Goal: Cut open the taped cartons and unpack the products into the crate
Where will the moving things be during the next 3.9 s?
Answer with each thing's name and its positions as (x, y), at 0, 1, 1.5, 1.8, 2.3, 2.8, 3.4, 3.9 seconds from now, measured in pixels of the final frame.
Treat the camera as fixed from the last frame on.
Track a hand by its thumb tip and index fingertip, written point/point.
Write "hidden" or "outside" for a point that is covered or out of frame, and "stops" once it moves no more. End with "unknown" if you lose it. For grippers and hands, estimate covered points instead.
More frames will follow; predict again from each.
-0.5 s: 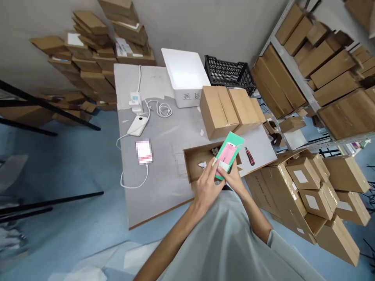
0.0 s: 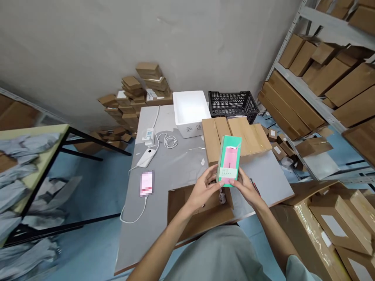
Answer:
green and pink product box: (229, 161) (218, 99) (215, 104) (214, 107) (218, 110) (218, 110) hidden hidden
open carton with crumpled paper: (198, 211) (198, 211) (198, 211) (198, 211) (198, 211) (205, 202) (176, 219) (173, 219)
left hand: (224, 181)/(220, 166) (218, 99)/(217, 102) (215, 109)/(213, 111) (213, 111)/(212, 109) (189, 145)/(184, 141) (175, 216)/(168, 212) (118, 265)/(125, 265) outside
right hand: (228, 179)/(227, 165) (217, 101)/(216, 104) (217, 107)/(215, 109) (214, 110)/(213, 110) (239, 128)/(236, 128) (230, 201)/(231, 193) (196, 223)/(198, 224) (191, 223)/(196, 226)

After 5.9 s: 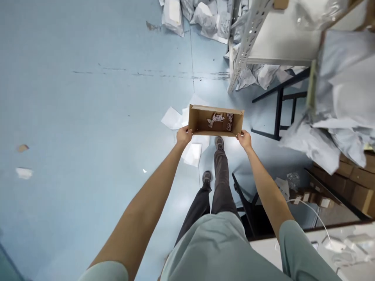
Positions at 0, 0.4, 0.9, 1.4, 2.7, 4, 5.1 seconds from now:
open carton with crumpled paper: (216, 121) (212, 105) stops
left hand: (193, 129)/(193, 128) (193, 112)/(193, 108) (203, 149)/(206, 148) outside/(243, 277) outside outside outside

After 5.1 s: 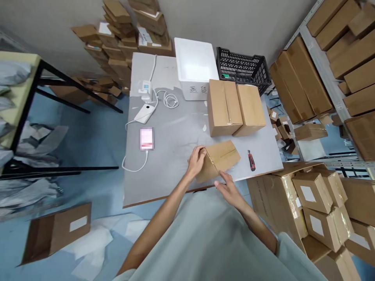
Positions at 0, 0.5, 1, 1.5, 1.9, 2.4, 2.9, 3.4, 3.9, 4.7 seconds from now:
small taped carton with white label: (217, 160) (206, 158) (204, 162) (202, 162) (200, 160) (201, 165) (200, 165) (202, 161) (202, 161) (201, 165)
left hand: (204, 151)/(206, 148) (181, 166)/(180, 159) (182, 172)/(180, 165) unknown
right hand: (214, 183)/(215, 172) (229, 162)/(229, 156) (222, 166)/(222, 160) (223, 161)/(220, 160) (220, 170)/(219, 168) (220, 161)/(220, 163) (218, 175)/(217, 169) (221, 161)/(221, 161) unknown

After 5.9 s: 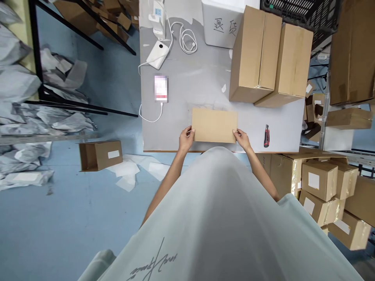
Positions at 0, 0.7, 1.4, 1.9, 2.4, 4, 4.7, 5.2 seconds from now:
small taped carton with white label: (214, 126) (232, 125) (225, 122) (236, 123) (218, 127) (216, 126) stops
large taped carton: (255, 55) (255, 55) (255, 55) (255, 55) (255, 55) (255, 55) (260, 58) (273, 65)
medium taped carton: (293, 63) (293, 63) (293, 63) (293, 63) (293, 63) (293, 63) (308, 62) (319, 68)
left hand: (195, 128)/(193, 126) (217, 126)/(218, 126) (202, 122)/(205, 124) (217, 127)/(216, 126) (195, 133)/(196, 129) (193, 132)/(194, 127) (250, 73)/(239, 73) (267, 78)/(255, 75)
right hand: (233, 129)/(231, 130) (243, 132)/(244, 124) (237, 130)/(235, 121) (251, 129)/(253, 122) (239, 130)/(235, 129) (237, 138)/(236, 135) (298, 90)/(290, 90) (312, 94)/(305, 95)

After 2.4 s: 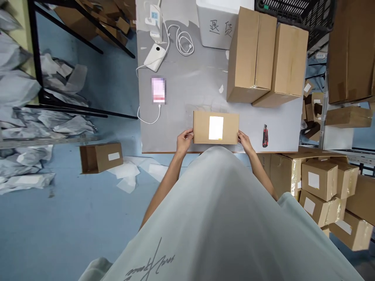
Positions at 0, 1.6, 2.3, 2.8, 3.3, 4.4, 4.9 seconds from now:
large taped carton: (252, 55) (252, 55) (257, 57) (271, 64) stops
medium taped carton: (289, 62) (289, 62) (304, 61) (316, 66) (311, 65) stops
left hand: (193, 134)/(194, 130) (191, 133)/(192, 128) (246, 73)/(236, 73) (264, 78)/(252, 76) (191, 101)/(190, 110) (196, 138)/(189, 126) (196, 137)/(193, 124)
right hand: (237, 130)/(233, 129) (235, 138)/(234, 135) (296, 89)/(288, 89) (310, 93)/(303, 94) (247, 117)/(241, 119) (263, 133)/(268, 132) (257, 132)/(261, 133)

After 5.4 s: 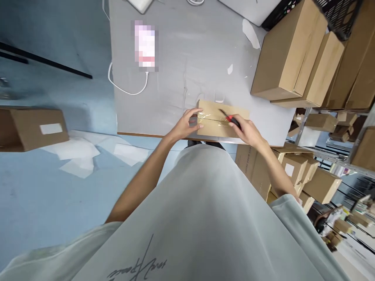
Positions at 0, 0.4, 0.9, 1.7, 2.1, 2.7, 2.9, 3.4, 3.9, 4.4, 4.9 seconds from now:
small taped carton with white label: (221, 119) (219, 118) (220, 118) (221, 119) (209, 119) (238, 117) stops
red and black utility knife: (231, 119) (213, 120) (210, 120) (255, 123) (244, 123) (261, 115) (256, 115) (236, 128) (228, 127) (225, 127) (225, 137)
left hand: (203, 127)/(202, 111) (203, 128)/(203, 111) (204, 128)/(203, 111) (206, 126)/(200, 109) (186, 123)/(177, 107) (219, 120)/(214, 109) (217, 110)/(215, 102) (227, 111)/(224, 100) stops
right hand: (229, 123)/(228, 120) (208, 122)/(214, 120) (213, 122)/(214, 119) (260, 125)/(259, 123) (242, 122)/(242, 127) (262, 117)/(260, 116) (257, 117)/(257, 114) (241, 134)/(238, 120) (231, 137)/(230, 122) (229, 138)/(228, 121) (234, 156)/(229, 139)

